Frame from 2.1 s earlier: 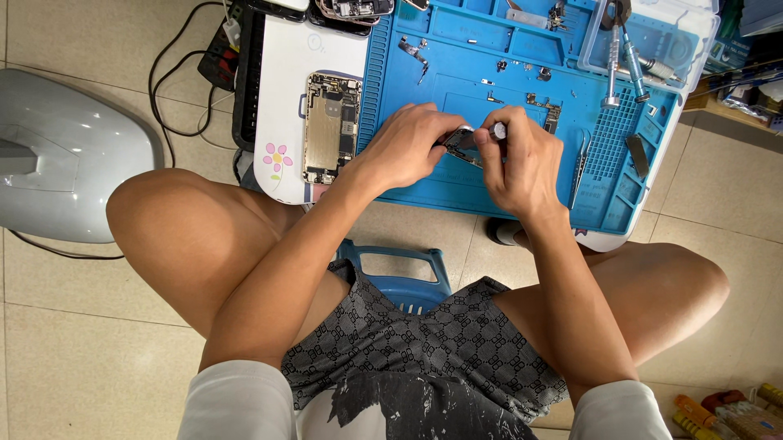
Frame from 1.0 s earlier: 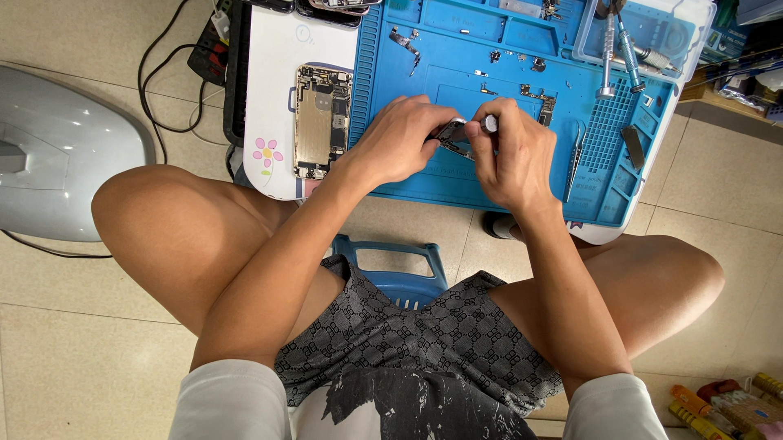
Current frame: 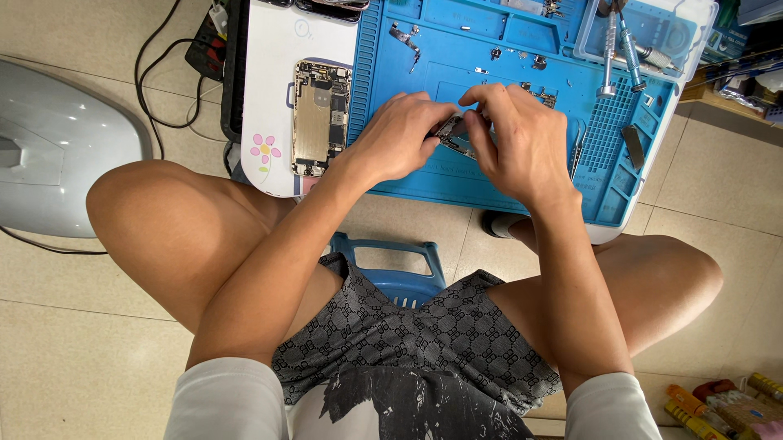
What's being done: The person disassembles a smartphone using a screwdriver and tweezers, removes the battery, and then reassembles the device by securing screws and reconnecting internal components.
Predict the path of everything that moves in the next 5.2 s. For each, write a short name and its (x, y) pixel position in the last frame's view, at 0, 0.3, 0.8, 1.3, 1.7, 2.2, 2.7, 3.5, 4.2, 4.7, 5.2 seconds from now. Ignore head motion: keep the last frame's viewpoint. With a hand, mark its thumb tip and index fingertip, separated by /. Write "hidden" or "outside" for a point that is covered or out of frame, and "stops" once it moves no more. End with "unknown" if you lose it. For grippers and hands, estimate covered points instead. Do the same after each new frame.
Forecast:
silver phone rear housing: (455, 136) (456, 135) (455, 136) (453, 134) (455, 135) (455, 135) (457, 134) (453, 133) (494, 144) (540, 99) (564, 105)
gray screwdriver with silver cap: (486, 117) (485, 115) hidden hidden hidden hidden hidden hidden (577, 127) (675, 164) (592, 180)
left hand: (435, 140)/(447, 133) (437, 139)/(447, 130) (438, 140)/(443, 134) (436, 140)/(437, 135) (438, 141)/(439, 133) (437, 141)/(441, 131) (437, 140)/(440, 131) (435, 137)/(437, 133) (438, 143)/(459, 115) (478, 110)/(482, 75) (493, 130)/(498, 62)
right hand: (474, 107)/(467, 104) (478, 108)/(469, 101) (469, 99)/(463, 103) (463, 93)/(463, 94) (470, 98)/(466, 89) (467, 98)/(463, 89) (462, 96)/(470, 95) (457, 96)/(466, 81) (614, 100)/(595, 100) (726, 133)/(669, 144) (563, 147)/(580, 127)

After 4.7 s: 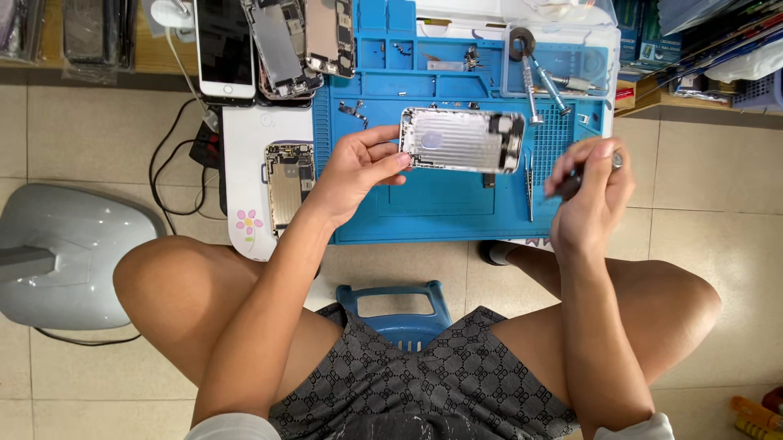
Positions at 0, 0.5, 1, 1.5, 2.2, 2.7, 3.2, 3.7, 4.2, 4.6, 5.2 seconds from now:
silver phone rear housing: (461, 141) (479, 143) (470, 152) (453, 150) (463, 152) (465, 147) (425, 135) (432, 151) (428, 161) (414, 165) (410, 177)
gray screwdriver with silver cap: (585, 175) (515, 201) (476, 198) (467, 186) (470, 185) (464, 187) (532, 190) (510, 186) (495, 200) (480, 201) (472, 207)
left hand: (409, 160)/(411, 130) (421, 174)/(419, 118) (416, 181)/(413, 129) (405, 169)/(401, 128) (420, 177)/(412, 131) (416, 174)/(414, 140) (370, 143)/(373, 128) (394, 164)/(387, 127) (398, 161)/(397, 144) (378, 157)/(384, 149) (360, 165)/(376, 165)
right hand: (615, 142)/(576, 159) (485, 177)/(491, 159) (436, 187)/(436, 178) (438, 170)/(423, 169) (424, 181)/(436, 178) (418, 187)/(432, 183) (504, 153)/(512, 144) (474, 162)/(469, 169) (465, 168)/(457, 171) (459, 172)/(451, 176) (455, 186)/(464, 201)

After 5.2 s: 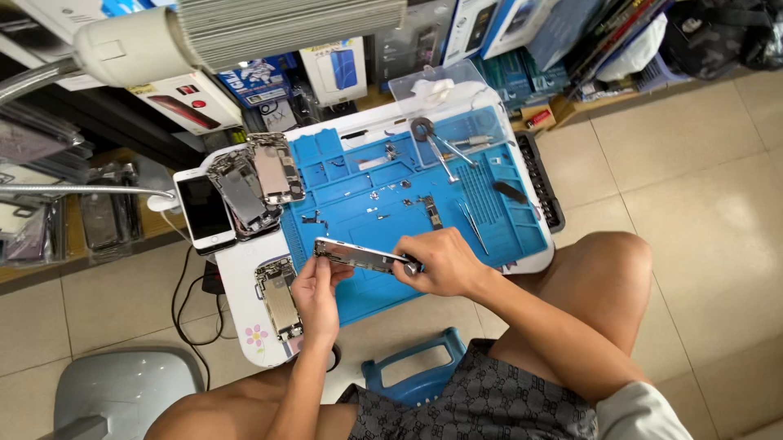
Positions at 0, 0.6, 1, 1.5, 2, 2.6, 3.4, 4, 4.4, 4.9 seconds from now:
silver phone rear housing: (362, 257) (362, 260) (363, 257) (364, 253) (362, 244) (368, 242) (363, 242) stops
gray screwdriver with silver cap: (412, 266) (410, 274) (416, 261) (412, 267) (406, 266) (405, 271) (395, 271) (388, 272) stops
left hand: (324, 259)/(338, 254) (322, 260)/(336, 251) (318, 258)/(332, 252) (325, 255)/(333, 247) (331, 241)/(332, 239) (345, 231)/(344, 225) (336, 232)/(337, 226) (327, 233)/(328, 228) stops
right hand: (393, 255)/(404, 264) (392, 264)/(404, 271) (397, 258)/(403, 269) (398, 261)/(400, 270) (398, 258)/(400, 266) (401, 265)/(404, 265) (392, 266)/(396, 268) (382, 266)/(393, 270) stops

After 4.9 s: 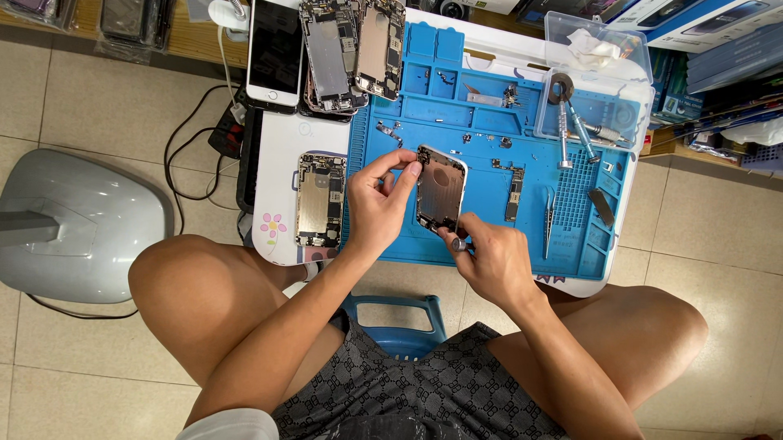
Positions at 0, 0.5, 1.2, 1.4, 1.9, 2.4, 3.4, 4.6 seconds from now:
silver phone rear housing: (440, 191) (438, 193) (440, 196) (440, 196) (447, 220) (444, 224) (477, 210) (480, 209)
gray screwdriver with silver cap: (460, 244) (458, 247) (461, 246) (467, 240) (650, 141) (558, 133) (553, 127) (553, 127)
left hand: (414, 167)/(416, 161) (414, 168)/(413, 161) (416, 169)/(416, 155) (429, 173)/(434, 162) (446, 197)/(448, 191) (443, 203)/(452, 196) (474, 206)/(478, 218) (484, 209)/(484, 221)
right hand: (448, 231)/(458, 239) (448, 234)/(456, 240) (446, 237)/(455, 252) (441, 244)/(457, 250) (658, 125)/(627, 119) (552, 128)/(558, 116) (492, 219)/(486, 200) (490, 219)/(485, 210)

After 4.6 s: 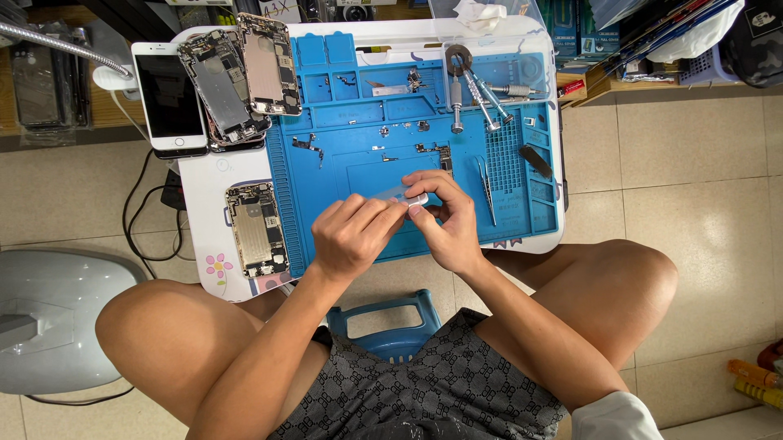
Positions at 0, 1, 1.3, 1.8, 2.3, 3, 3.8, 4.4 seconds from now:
silver phone rear housing: (398, 197) (398, 199) (399, 196) (407, 200) (402, 203) (400, 199) (384, 220) (378, 212)
left hand: (399, 196)/(402, 208) (388, 197)/(396, 208) (389, 195)/(397, 208) (392, 193)/(396, 203) (384, 195)/(389, 211) (389, 198)/(397, 203) (382, 199)/(385, 194) (378, 188)/(379, 187)
right hand: (412, 204)/(407, 196) (410, 206)/(408, 197) (411, 203)/(410, 196) (410, 197)/(401, 199) (407, 203)/(394, 202) (408, 199)/(394, 172) (450, 168)/(451, 158) (488, 179)/(495, 180)

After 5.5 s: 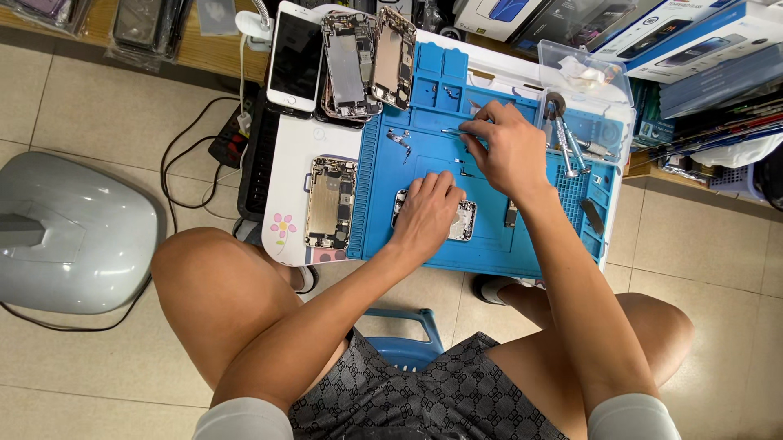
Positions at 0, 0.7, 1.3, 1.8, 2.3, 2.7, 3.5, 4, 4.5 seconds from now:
metal tweezers: (462, 133) (498, 201) (507, 200) (529, 211) (518, 216) (516, 215) (519, 216) (528, 211) (525, 213)
tiny metal phone part: (443, 131) (486, 195) (486, 193) (487, 200) (495, 209) (497, 209) (499, 209) (500, 201) (491, 204)
left hand: (452, 198)/(456, 201) (485, 193)/(488, 183) (484, 189)/(487, 187) (484, 203)/(488, 195) (489, 209)/(493, 204) (495, 210)/(498, 206) (495, 209)/(498, 206) (436, 243)/(456, 200) (440, 238)/(467, 206)
right hand: (468, 133)/(466, 131) (504, 205)/(498, 201) (517, 204)/(509, 204) (534, 213)/(525, 209) (522, 217)/(514, 215) (520, 216)/(513, 214) (522, 216)/(514, 213) (531, 213)/(524, 207) (528, 214)/(520, 210)

